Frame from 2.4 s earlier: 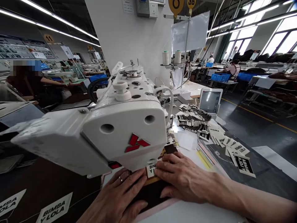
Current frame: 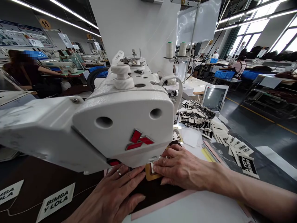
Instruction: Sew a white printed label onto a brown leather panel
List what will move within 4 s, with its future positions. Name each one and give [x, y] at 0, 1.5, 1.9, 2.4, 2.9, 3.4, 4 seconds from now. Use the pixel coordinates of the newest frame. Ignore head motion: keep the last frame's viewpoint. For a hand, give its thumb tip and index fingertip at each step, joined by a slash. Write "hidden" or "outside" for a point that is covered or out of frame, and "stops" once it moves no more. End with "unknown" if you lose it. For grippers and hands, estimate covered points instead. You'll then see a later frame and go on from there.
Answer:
white printed label: [154, 167] [152, 161] [152, 161] [143, 170] [148, 168] [147, 167] [143, 167]
brown leather panel: [154, 190] [152, 178] [153, 177] [141, 197] [149, 194] stops
white template sheet with pink tape: [179, 204] [171, 194] [172, 195] [163, 217] [169, 212] stops
left hand: [139, 196]/[146, 173] [138, 186]/[146, 167] [137, 187]/[143, 169] [120, 206]/[129, 181] [138, 188]/[148, 169] [142, 187]/[152, 166] [138, 191]/[149, 172]
right hand: [161, 187]/[154, 172] [160, 171]/[153, 163] [163, 172]/[157, 162] [159, 199]/[150, 184] [159, 197]/[151, 182] stops

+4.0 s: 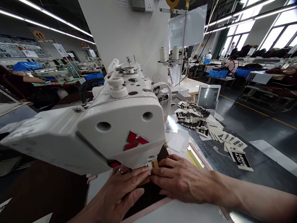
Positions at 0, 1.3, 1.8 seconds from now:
brown leather panel: [148, 193] [156, 185] [155, 186]
white template sheet with pink tape: [169, 209] [175, 207] [174, 204]
right hand: [159, 195]/[152, 182] [172, 187]/[166, 180] [172, 184]/[166, 176]

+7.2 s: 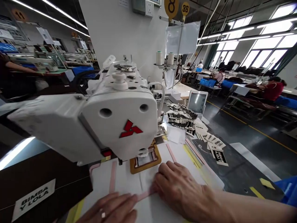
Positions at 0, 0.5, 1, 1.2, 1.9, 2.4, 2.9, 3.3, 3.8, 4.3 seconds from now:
white template sheet with pink tape: [148, 189] [150, 188] [149, 188] [149, 188] [149, 187] [148, 188] [146, 189] [145, 189] [142, 190] [142, 188]
right hand: [159, 187]/[161, 193] [157, 217]/[145, 174] [158, 216]/[148, 173] [159, 213]/[149, 169] [160, 218]/[154, 164] outside/[152, 174] outside/[146, 175] outside/[147, 172] outside/[143, 172] [144, 220]/[145, 170]

